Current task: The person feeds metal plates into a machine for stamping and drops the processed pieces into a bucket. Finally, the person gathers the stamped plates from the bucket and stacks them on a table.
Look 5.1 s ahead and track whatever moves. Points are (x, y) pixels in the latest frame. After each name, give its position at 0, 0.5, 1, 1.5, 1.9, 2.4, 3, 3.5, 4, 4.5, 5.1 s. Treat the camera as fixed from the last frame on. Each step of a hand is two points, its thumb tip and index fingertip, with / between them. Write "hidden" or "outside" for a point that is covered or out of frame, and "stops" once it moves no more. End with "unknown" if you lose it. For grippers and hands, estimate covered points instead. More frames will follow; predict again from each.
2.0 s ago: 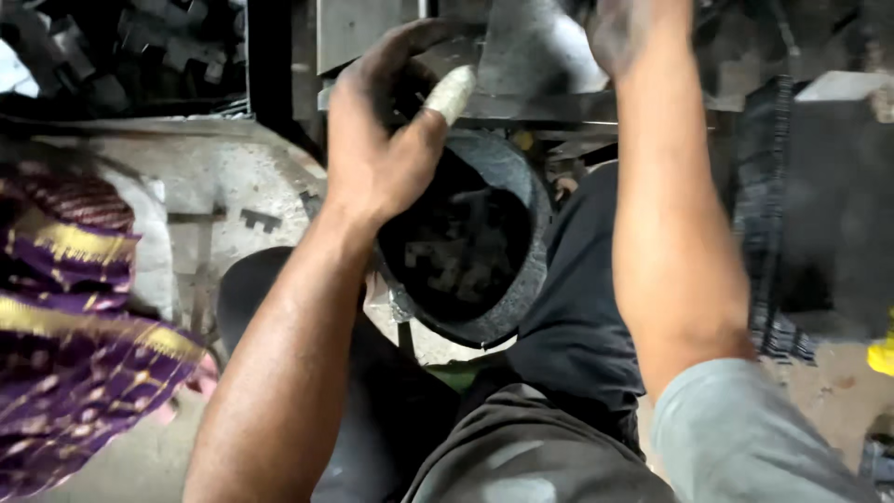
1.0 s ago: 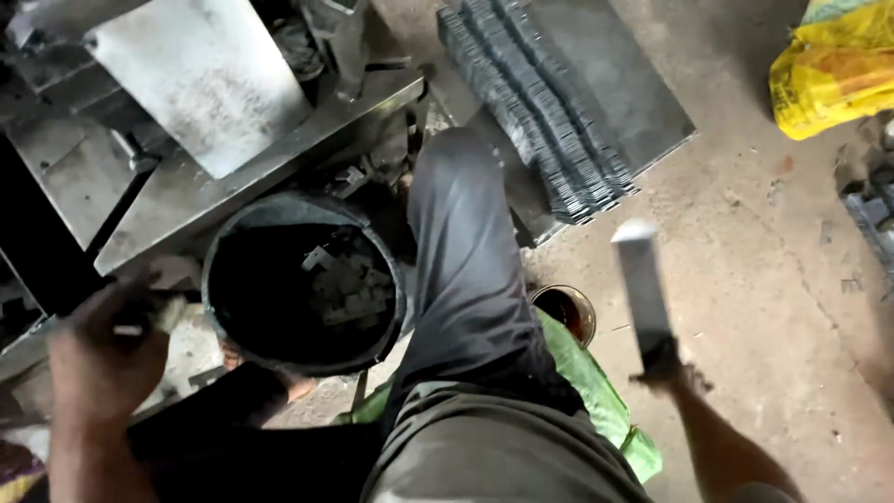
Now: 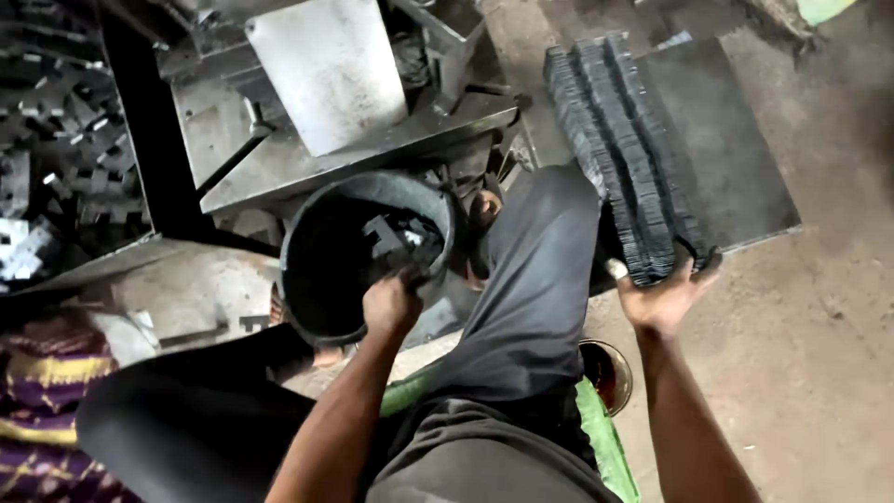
black round bucket: (369, 257) (361, 247) (351, 230) (370, 233) (292, 298) stops
bunch of notched metal plates: (659, 254) (659, 254) (659, 254) (659, 254) (690, 222) (567, 273) outside outside outside outside outside
left hand: (413, 291)/(418, 272) (429, 289)/(423, 279) (360, 283)/(352, 266) (295, 219)/(296, 228) (316, 222)/(310, 199) (516, 262)/(531, 194) (112, 240)/(90, 170) (133, 223)/(107, 175) (119, 244)/(81, 190) (160, 233)/(109, 191) (159, 220)/(109, 174)
right hand: (610, 271)/(679, 240) (603, 258)/(673, 236) (590, 245)/(661, 221) (593, 253)/(657, 224) (619, 232)/(678, 219) (540, 262)/(612, 178) outside (171, 166)/(158, 150) (225, 96)/(210, 68) (294, 4)/(295, 14) outside

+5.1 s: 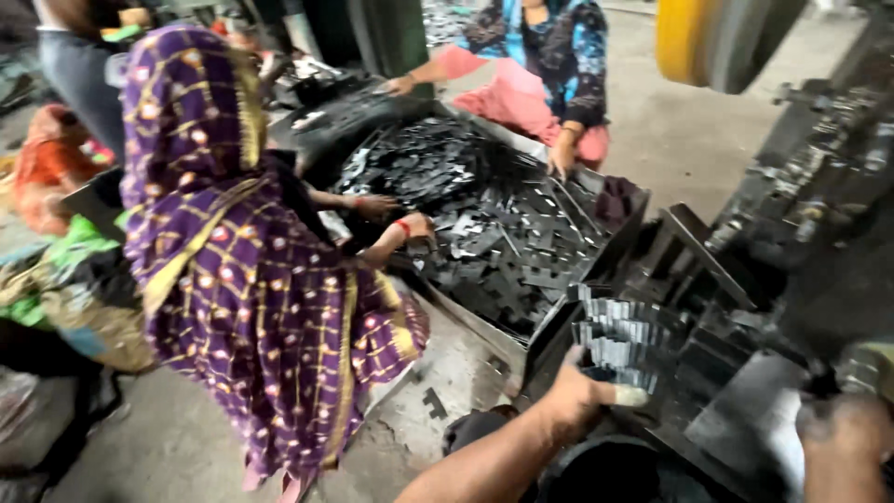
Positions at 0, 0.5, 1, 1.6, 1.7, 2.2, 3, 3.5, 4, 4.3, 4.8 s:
bunch of notched metal plates: (622, 342) (622, 341) (615, 329) (618, 337) (614, 339) (635, 353) stops
left hand: (639, 397)/(627, 341) (626, 393)/(615, 344) (626, 385)/(616, 339) (635, 396)/(624, 344) (640, 398)/(628, 345) (645, 408)/(628, 361) (645, 415)/(633, 374) (651, 409)/(639, 361) (658, 416)/(650, 374) (652, 421)/(642, 381) (649, 412)/(629, 371)

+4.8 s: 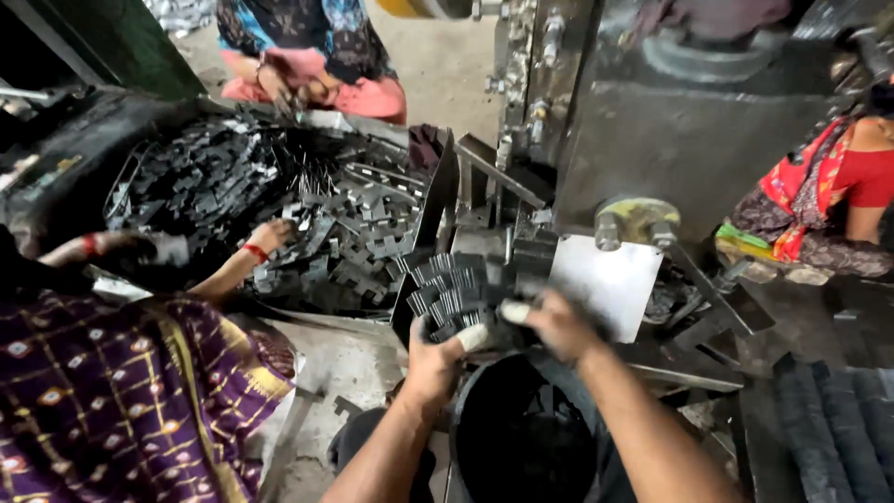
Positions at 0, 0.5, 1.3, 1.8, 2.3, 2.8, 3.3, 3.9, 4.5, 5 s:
left hand: (478, 331)/(457, 304) (478, 330)/(462, 304) (488, 333)/(474, 298) (480, 331)/(472, 307) (476, 331)/(463, 302) (483, 330)/(465, 292) (475, 324)/(468, 302) (475, 319)/(472, 301) (469, 311)/(465, 297) (479, 315)/(475, 294)
right hand: (516, 300)/(506, 291) (583, 236)/(577, 239) (558, 253)/(547, 256) (601, 234)/(603, 236) (534, 288)/(532, 276) (556, 252)/(546, 253) (605, 230)/(606, 231) (572, 256)/(571, 254) (529, 290)/(523, 279) (574, 246)/(564, 247)

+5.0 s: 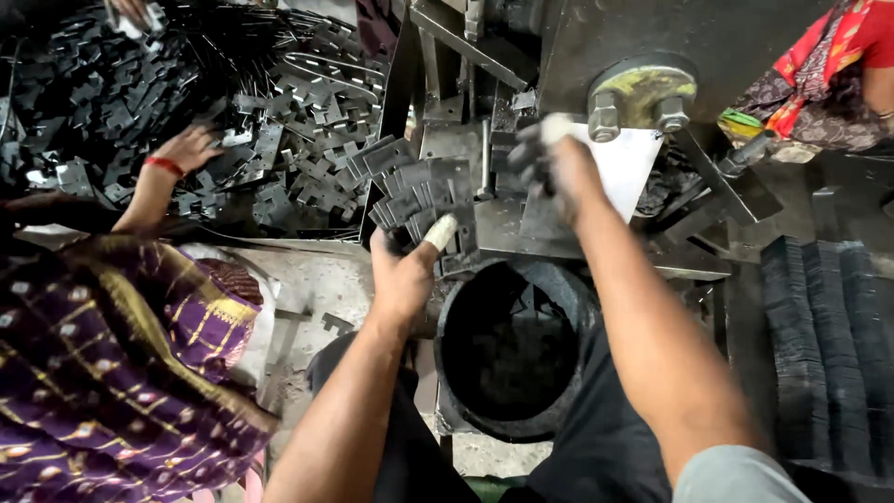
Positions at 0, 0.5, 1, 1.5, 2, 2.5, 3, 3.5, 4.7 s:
bunch of notched metal plates: (422, 200) (419, 200) (417, 196) (418, 191) (424, 202) (404, 191) (411, 187) (411, 189) (430, 184)
left hand: (445, 233)/(438, 206) (436, 236)/(437, 210) (431, 237)/(429, 215) (440, 230)/(435, 208) (440, 239)/(440, 219) (434, 233)/(427, 212) (444, 237)/(432, 214) (431, 224)/(426, 211) (458, 218)/(453, 196)
right hand: (556, 132)/(544, 134) (596, 110)/(588, 113) (508, 191)/(500, 176) (532, 145)/(523, 145) (599, 114)/(595, 115) (530, 169)/(523, 160) (519, 161)/(507, 159) (582, 116)/(579, 113) (508, 186)/(501, 175)

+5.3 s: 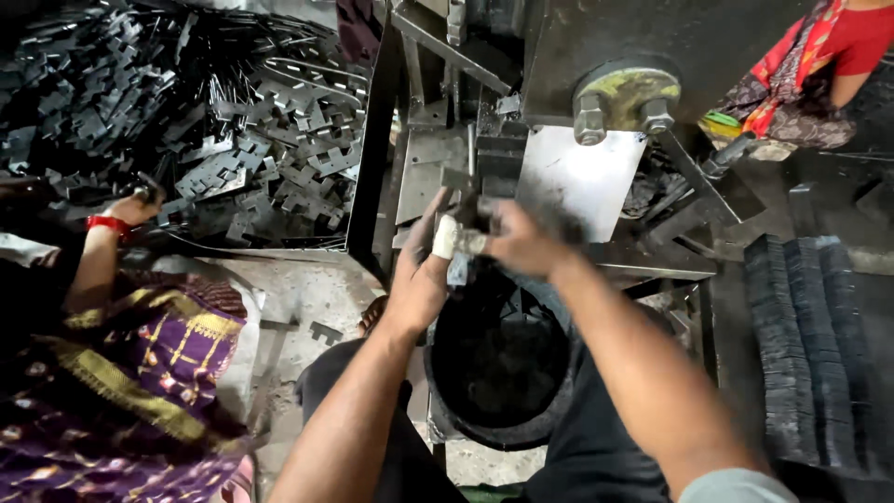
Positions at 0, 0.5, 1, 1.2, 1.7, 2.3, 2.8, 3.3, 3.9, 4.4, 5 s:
bunch of notched metal plates: hidden hidden (853, 436) (853, 436) (806, 410) (806, 403) (840, 419) outside (340, 272) (341, 207) (376, 203)
left hand: (452, 235)/(439, 185) (471, 250)/(454, 200) (480, 261)/(480, 226) (477, 264)/(480, 233) (465, 263)/(454, 239) (473, 273)/(468, 244) (520, 303)/(513, 270) outside/(774, 393) (444, 327)/(447, 266) (401, 276)/(407, 219) (409, 269)/(422, 222)
right hand: (474, 214)/(464, 201) (608, 120)/(609, 120) (773, 347)/(814, 337) (809, 415)/(851, 407) (775, 408)/(806, 414) (759, 392)/(796, 397) (824, 389)/(873, 423) (875, 477)/outside outside/(362, 341) (452, 224)/(450, 180) (467, 214)/(464, 192)

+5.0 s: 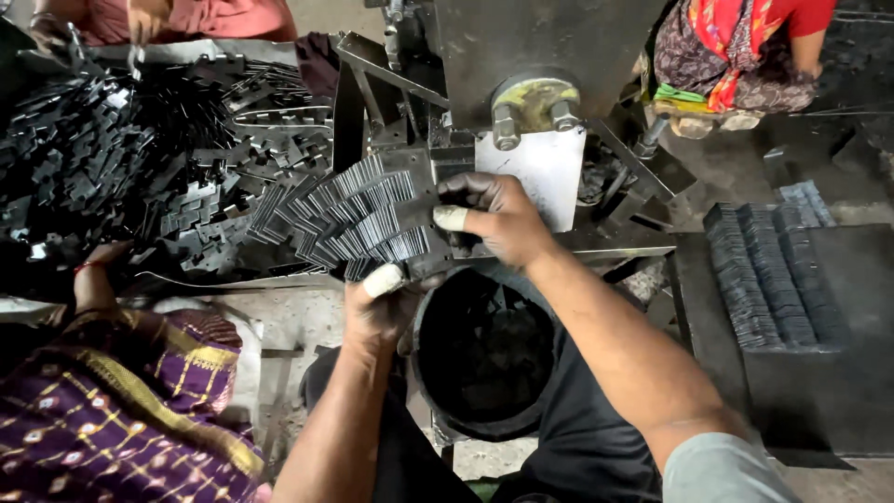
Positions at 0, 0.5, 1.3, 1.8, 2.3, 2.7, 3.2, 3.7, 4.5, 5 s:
bunch of notched metal plates: (356, 219) (356, 217) (347, 213) (360, 208) (343, 214) (315, 227) (315, 226) (314, 216) (335, 214) (311, 225)
single notched metal plate: hidden hidden (437, 215) (434, 197) (479, 196) hidden hidden hidden hidden hidden
left hand: (395, 274)/(403, 232) (390, 269)/(409, 229) (367, 265)/(396, 241) (378, 266)/(407, 237) (361, 274)/(390, 246) (339, 296)/(366, 260) (364, 276)/(387, 265) (366, 265)/(388, 260) (377, 265)/(391, 256) (372, 279)/(366, 237)
right hand: (440, 219)/(434, 201) (448, 212)/(438, 187) (460, 224)/(441, 191) (456, 204)/(446, 176) (503, 185)/(495, 165) (537, 133)/(539, 127) (446, 216)/(435, 208) (508, 137)/(495, 142) (486, 159)/(469, 160) (526, 123)/(519, 127)

